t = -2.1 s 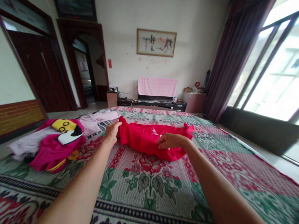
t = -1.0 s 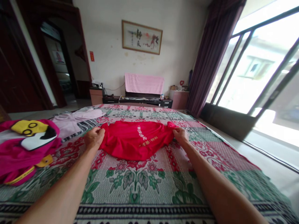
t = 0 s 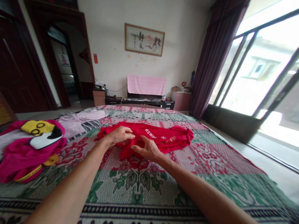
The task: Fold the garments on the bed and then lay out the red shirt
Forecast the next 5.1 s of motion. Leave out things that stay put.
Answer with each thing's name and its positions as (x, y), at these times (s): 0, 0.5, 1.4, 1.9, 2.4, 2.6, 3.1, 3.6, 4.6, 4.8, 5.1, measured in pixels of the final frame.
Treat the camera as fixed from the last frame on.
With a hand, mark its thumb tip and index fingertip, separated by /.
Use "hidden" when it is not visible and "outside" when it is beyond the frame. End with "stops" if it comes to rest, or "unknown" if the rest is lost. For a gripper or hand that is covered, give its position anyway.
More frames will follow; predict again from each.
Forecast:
red printed T-shirt: (150, 137) (146, 135) (149, 133) (149, 133) (149, 132) (149, 132) (151, 133) (142, 154) (141, 137) (140, 139) (139, 143)
left hand: (136, 138)/(133, 136) (120, 136)/(121, 132) (105, 131)/(107, 128) (111, 137)/(113, 135) (105, 125)/(106, 125) (105, 124)/(106, 123) (117, 135)/(119, 136) (114, 134)/(116, 134) (116, 120)/(118, 122) (114, 124)/(115, 126) (115, 134)/(114, 136)

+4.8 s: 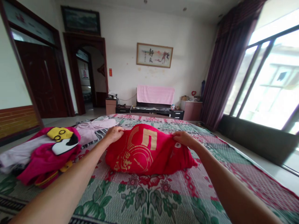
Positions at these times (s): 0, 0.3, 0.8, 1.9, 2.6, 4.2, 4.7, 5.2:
red printed T-shirt: (149, 151) (148, 156) (149, 152) (148, 135) (147, 141) (151, 140) stops
left hand: (124, 134)/(125, 136) (124, 144)/(124, 146) (132, 126)/(133, 129) (109, 142)/(113, 140) (107, 143)/(104, 147) (161, 156)/(160, 150) (160, 155)/(161, 152) (133, 136)/(134, 136)
right hand: (172, 142)/(171, 143) (169, 151)/(167, 154) (165, 127)/(162, 128) (173, 149)/(169, 147) (167, 154)/(168, 157) (201, 144)/(198, 141) unknown

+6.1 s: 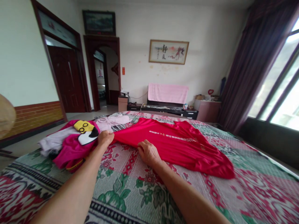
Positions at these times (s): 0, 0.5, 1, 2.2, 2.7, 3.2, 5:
red printed T-shirt: (168, 142) (166, 143) (160, 140) (162, 141) (163, 142) (161, 142) (166, 138)
left hand: (112, 134)/(112, 136) (111, 140)/(112, 137) (134, 139)/(134, 137) (181, 155)/(180, 149) (194, 164)/(193, 161) (206, 177)/(206, 177) (122, 132)/(124, 132)
right hand: (139, 147)/(138, 147) (137, 154)/(136, 154) (184, 150)/(180, 150) unknown

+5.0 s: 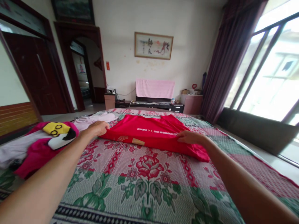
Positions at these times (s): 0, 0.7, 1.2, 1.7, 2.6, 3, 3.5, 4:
red printed T-shirt: (150, 132) (154, 129) (152, 130) (147, 139) (149, 139) (144, 139) (146, 139) (147, 138)

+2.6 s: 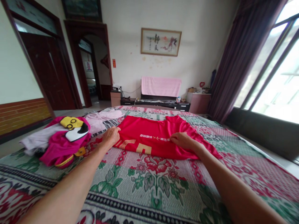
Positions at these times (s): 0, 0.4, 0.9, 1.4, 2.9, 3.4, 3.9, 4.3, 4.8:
left hand: (118, 132)/(121, 131) (134, 137)/(133, 137) (143, 136)/(143, 133) (155, 140)/(154, 137) stops
right hand: (172, 139)/(170, 142) (173, 141)/(175, 145) (199, 134)/(198, 132) (201, 137)/(203, 139) (216, 148)/(217, 150) (198, 149)/(203, 152) (188, 139)/(187, 140) (186, 129)/(182, 126) (200, 142)/(210, 147)

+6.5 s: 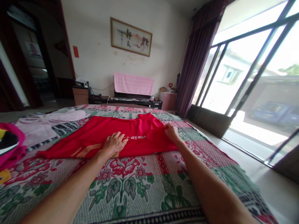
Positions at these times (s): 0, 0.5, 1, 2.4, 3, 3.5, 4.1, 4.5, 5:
right hand: (167, 130)/(164, 127) (166, 133)/(160, 130) (167, 133)/(162, 126) (163, 132)/(162, 133) (157, 126)/(157, 130) (155, 121)/(154, 120) (150, 128)/(149, 128) (153, 131)/(151, 130) (166, 134)/(163, 132)

